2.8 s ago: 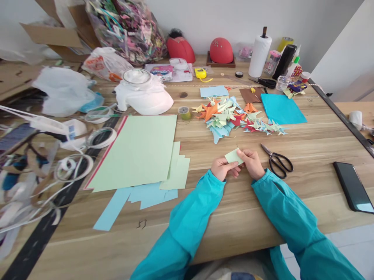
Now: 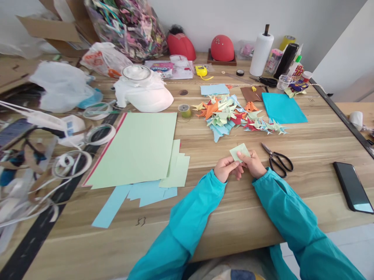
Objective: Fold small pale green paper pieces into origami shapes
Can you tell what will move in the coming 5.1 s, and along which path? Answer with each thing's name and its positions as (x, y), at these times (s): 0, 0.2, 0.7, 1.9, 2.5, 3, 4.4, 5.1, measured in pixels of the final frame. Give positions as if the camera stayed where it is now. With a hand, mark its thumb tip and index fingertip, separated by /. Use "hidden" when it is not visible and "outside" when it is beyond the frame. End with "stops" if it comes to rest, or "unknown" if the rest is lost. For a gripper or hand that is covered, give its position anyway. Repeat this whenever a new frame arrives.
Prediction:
left hand: (243, 162)/(243, 165) (243, 161)/(240, 166) (243, 162)/(241, 166) (242, 163)/(241, 167) (243, 162)/(241, 166) (242, 162)/(240, 166) (241, 160)/(237, 165) (235, 157)/(231, 164)

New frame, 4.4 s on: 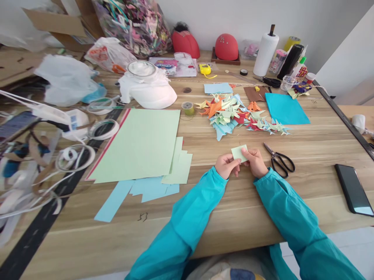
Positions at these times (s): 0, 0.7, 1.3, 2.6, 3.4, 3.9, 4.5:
small folded pale green paper square: (240, 153) (240, 154) (237, 158) (235, 159) (236, 156) (232, 152) (232, 151)
left hand: (244, 159)/(240, 164) (238, 156)/(234, 162) (237, 152)/(233, 162) (241, 155)/(237, 164) (233, 151)/(231, 161) (231, 150)/(230, 152) (233, 149)/(230, 152)
right hand: (242, 149)/(244, 163) (241, 153)/(242, 162) (232, 162)/(234, 169) (228, 167)/(230, 173) (229, 162)/(232, 169) (239, 153)/(239, 143) (236, 154)/(239, 143)

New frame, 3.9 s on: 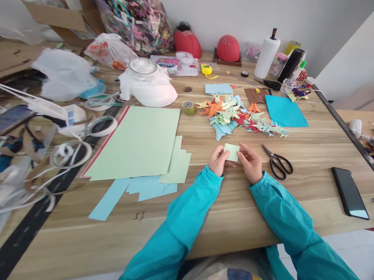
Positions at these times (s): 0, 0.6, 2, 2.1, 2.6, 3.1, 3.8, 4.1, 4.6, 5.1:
small folded pale green paper square: (231, 152) (231, 151) (232, 158) stops
left hand: (231, 150)/(229, 152) (232, 150)/(230, 153) (235, 153)/(234, 157) stops
right hand: (239, 153)/(239, 144) (235, 155)/(238, 143) (232, 159)/(232, 159) (232, 159)/(233, 161) (232, 159)/(232, 164) (231, 161)/(232, 162) (231, 161)/(233, 167) stops

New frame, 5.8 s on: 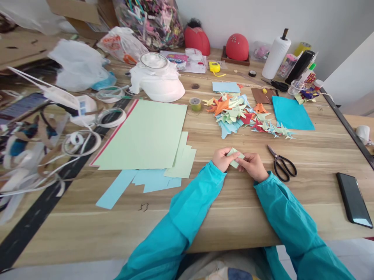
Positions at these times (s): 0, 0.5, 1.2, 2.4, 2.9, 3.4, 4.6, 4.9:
small folded pale green paper square: (236, 157) (235, 158) (235, 160) (235, 160) (235, 164) (235, 160) (237, 151) (239, 150)
left hand: (241, 153)/(238, 158) (241, 153)/(239, 157) (237, 149)/(231, 159) (238, 149)/(231, 159) (241, 152)/(233, 162) (238, 150)/(233, 159) (245, 159)/(240, 153) (243, 155)/(241, 151)
right hand: (234, 161)/(238, 166) (237, 160)/(237, 165) (236, 161)/(238, 165) (239, 160)/(238, 168) (237, 159)/(238, 167) (237, 162)/(238, 165) (243, 152)/(241, 158) (244, 152)/(242, 157)

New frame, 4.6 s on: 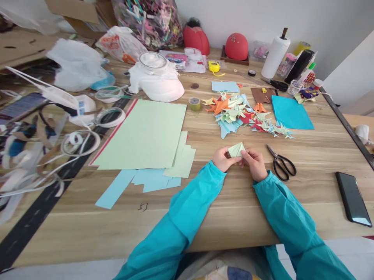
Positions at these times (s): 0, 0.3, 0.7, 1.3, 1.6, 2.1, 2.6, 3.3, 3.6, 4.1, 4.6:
small folded pale green paper square: (236, 150) (238, 149) (239, 154) (242, 161) (241, 161) (241, 162) (241, 162) (240, 161) (240, 162) (242, 161) (243, 157)
left hand: (245, 158)/(240, 153) (243, 154)/(241, 150) (243, 154)/(242, 158) (248, 164)/(243, 168) (246, 163)/(242, 167) (248, 165)/(245, 168) (248, 165)/(244, 167) (249, 167)/(245, 168) (248, 168)/(246, 170) (250, 168)/(245, 170) (248, 164)/(245, 167)
right hand: (243, 152)/(240, 158) (243, 151)/(242, 157) (242, 154)/(243, 160) (244, 153)/(248, 163) (245, 152)/(249, 163) (246, 150)/(247, 163) (245, 152)/(249, 164) (239, 158)/(246, 166) (242, 154)/(244, 167) (246, 151)/(246, 165) (243, 153)/(243, 168)

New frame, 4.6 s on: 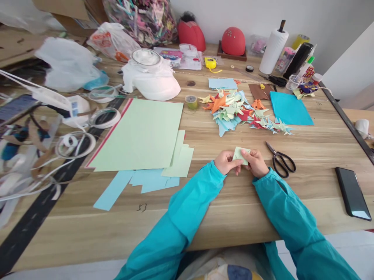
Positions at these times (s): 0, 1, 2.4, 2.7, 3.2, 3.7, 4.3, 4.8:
right hand: (242, 151)/(242, 166) (247, 146)/(246, 161) (244, 148)/(241, 165) (252, 144)/(247, 161) (247, 146)/(248, 163) (244, 148)/(247, 162) (241, 151)/(243, 161) (244, 147)/(242, 162)

